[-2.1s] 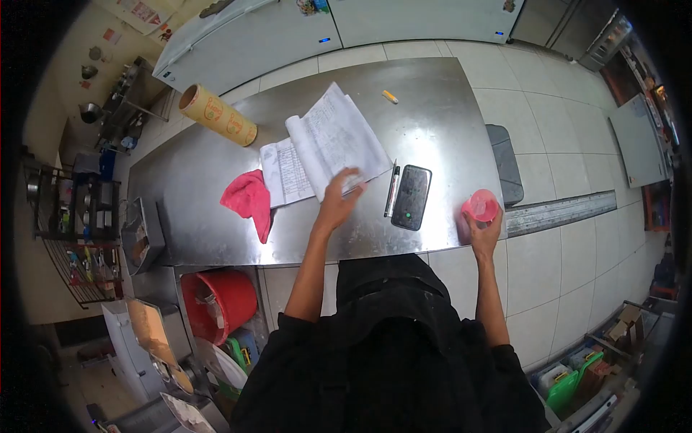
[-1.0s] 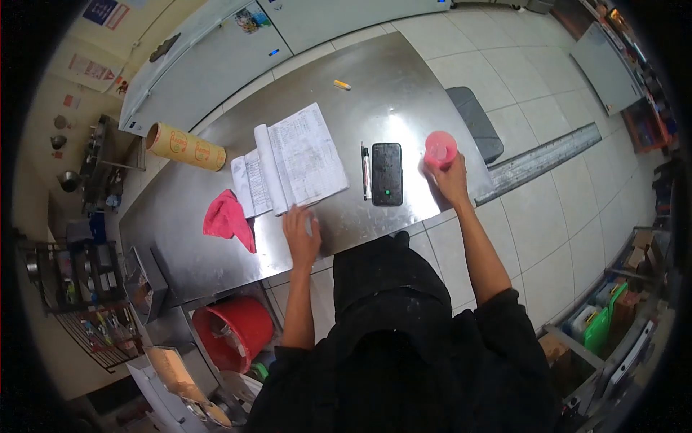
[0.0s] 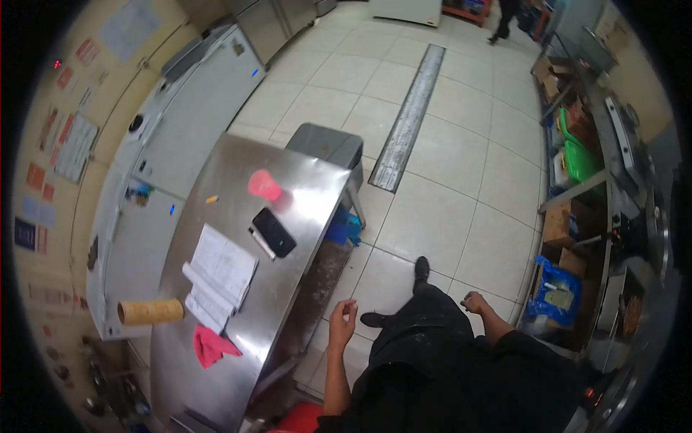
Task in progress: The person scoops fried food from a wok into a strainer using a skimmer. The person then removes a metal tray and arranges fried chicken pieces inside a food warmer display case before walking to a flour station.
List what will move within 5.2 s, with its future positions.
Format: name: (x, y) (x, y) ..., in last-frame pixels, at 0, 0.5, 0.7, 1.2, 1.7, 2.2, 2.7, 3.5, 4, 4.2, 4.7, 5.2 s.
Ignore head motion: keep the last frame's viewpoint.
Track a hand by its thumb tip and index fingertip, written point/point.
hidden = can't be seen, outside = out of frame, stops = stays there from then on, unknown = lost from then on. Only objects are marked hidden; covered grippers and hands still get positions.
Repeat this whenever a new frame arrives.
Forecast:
left hand: (357, 305)/(355, 301) (616, 181)/(621, 146) (599, 121)/(595, 91) outside outside outside outside outside outside outside outside outside
right hand: (460, 303)/(465, 303) (506, 245)/(507, 247) (499, 225)/(500, 227) (487, 146)/(487, 149) (468, 104)/(470, 107) (417, 20)/(418, 22) (413, 31)/(416, 32) outside outside outside outside outside

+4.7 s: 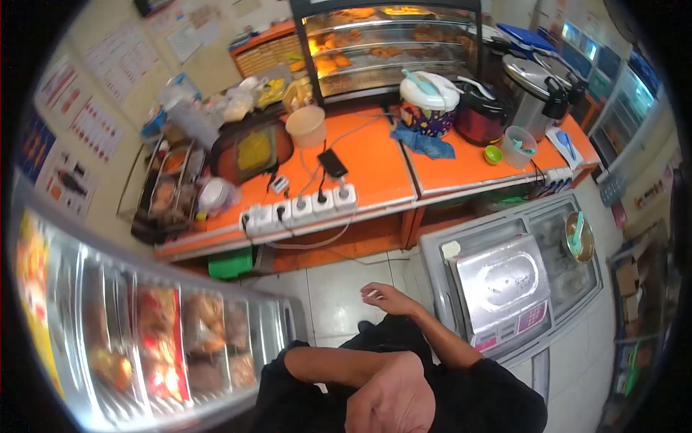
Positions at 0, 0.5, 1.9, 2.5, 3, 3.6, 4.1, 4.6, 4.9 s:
steel tray of small fried pieces: hidden hidden (443, 11) (444, 13) (451, 13) (455, 20) (428, 85) (394, 95) (391, 102)
sliding glass warmer door: (432, 45) (432, 45) (376, 63) (341, 61) stops
left hand: outside (375, 100)/(347, 80) (404, 49)/(389, 37) (403, 48)/(386, 35) (401, 50)/(380, 38) (384, 43)/(361, 23) (362, 75)/(377, 81) (340, 102)/(354, 102) (342, 107)/(353, 109)
right hand: (366, 299)/(363, 291) (432, 48)/(433, 48) (415, 38)/(425, 38) (453, 18)/(452, 13) (465, 19)/(471, 19) (467, 34)/(464, 37) (472, 90)/(467, 94) (445, 94)/(443, 101) (436, 99)/(437, 100)

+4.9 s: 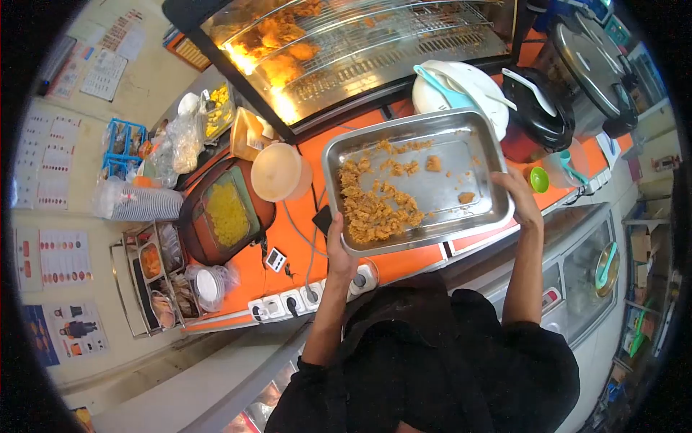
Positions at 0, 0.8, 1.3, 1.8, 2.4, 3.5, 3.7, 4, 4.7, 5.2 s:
steel tray of small fried pieces: (416, 182) (412, 189) (411, 215) (427, 210) stops
small fried chicken piece: (466, 198) (463, 201) hidden hidden hidden hidden hidden (525, 167) (525, 177) (609, 291)
left hand: (332, 216)/(351, 202) (346, 226)/(358, 211) (357, 235)/(369, 232) (375, 218)/(374, 221) (309, 59)/(255, 58) (391, 25)/(365, 22) (393, 55)/(377, 50) (416, 151)/(411, 148) (391, 210)/(389, 205) (401, 217)/(399, 214)
right hand: (496, 175)/(492, 158) (468, 209)/(465, 193) (457, 224)/(455, 220) (477, 212)/(475, 211) (489, 207)/(486, 211) (502, 192)/(497, 194) (507, 187)/(500, 183) (536, 167)/(523, 154) (534, 173)/(520, 168) (623, 269)/(607, 260)

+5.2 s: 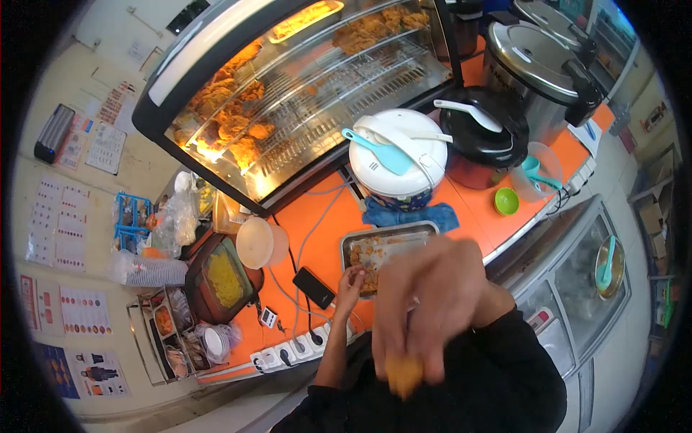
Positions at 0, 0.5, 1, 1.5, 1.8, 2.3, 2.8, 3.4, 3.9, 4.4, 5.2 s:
steel tray of small fried pieces: (378, 251) (378, 251) (378, 251) (378, 251) (378, 251) (378, 251) (378, 251) (378, 251) (378, 251) (378, 251) (390, 263)
left hand: (361, 271)/(362, 268) (361, 273)/(363, 269) (341, 168)/(334, 156) (334, 96)/(327, 62) (316, 106)/(305, 76) (259, 150)/(240, 125) (263, 148)/(245, 122) (342, 93)/(332, 62) (348, 80)/(350, 57) (354, 77)/(356, 45) (305, 109)/(299, 75)
right hand: (443, 351)/(417, 337) (480, 399)/(421, 408) (419, 247)/(415, 246) (454, 229)/(458, 231) (456, 229)/(459, 231) (455, 228)/(458, 230) (455, 229)/(458, 231) (454, 228)/(456, 230) (455, 229)/(457, 233) (454, 231)/(457, 233) (433, 264)/(437, 261)

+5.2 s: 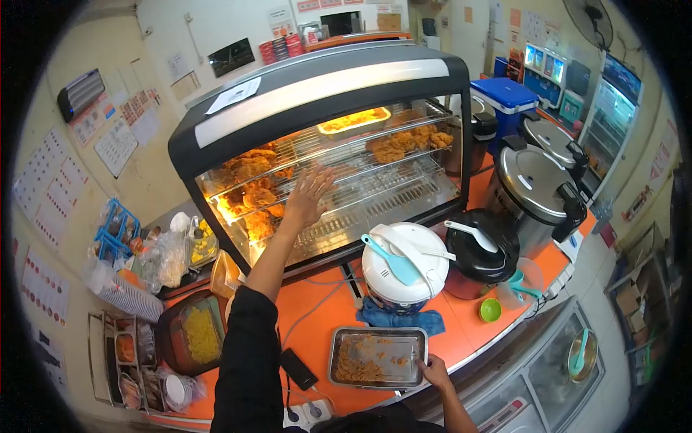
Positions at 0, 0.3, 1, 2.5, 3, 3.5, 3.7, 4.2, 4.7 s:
steel tray of small fried pieces: (378, 357) (407, 364) (501, 256) (421, 111) stops
sliding glass warmer door: (279, 196) (279, 196) (279, 196) (279, 196) (279, 196) (279, 196) (279, 196) (279, 196) (363, 178)
left hand: (335, 207)/(339, 174) (300, 219)/(298, 190) (284, 226)/(277, 200) (261, 236)/(250, 213) (335, 214)/(330, 184) (362, 309)/(369, 291) outside (266, 412)/(262, 404) outside
right hand: (419, 362)/(422, 360) (454, 365)/(453, 361) (555, 284)/(551, 287) (417, 194)/(417, 200) (384, 346)/(384, 347) (367, 373)/(370, 369) (363, 374)/(367, 370) (345, 312)/(347, 293) (355, 173)/(392, 166)

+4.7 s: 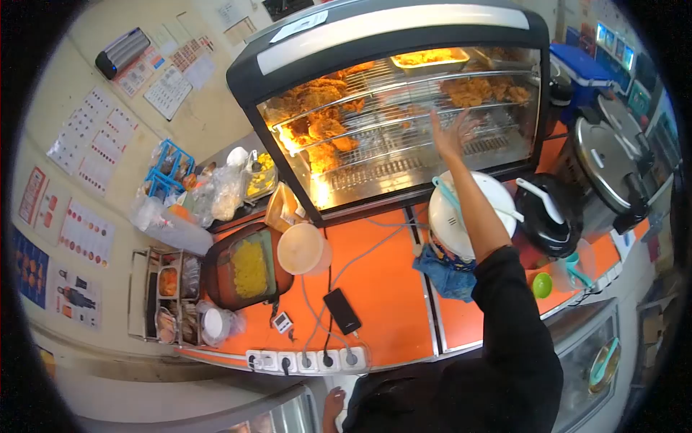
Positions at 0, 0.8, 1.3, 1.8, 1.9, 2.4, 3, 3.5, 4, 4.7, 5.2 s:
sliding glass warmer door: (438, 119) (463, 140) (463, 140) hidden hidden hidden hidden hidden hidden hidden hidden
left hand: (344, 394)/(341, 388) (333, 378)/(335, 376) (328, 384)/(328, 382) (349, 388)/(346, 385) (367, 412)/(364, 408) outside outside unknown
right hand: (433, 110)/(470, 110) (377, 355)/(376, 365) (396, 424)/(397, 424) outside outside outside outside unknown

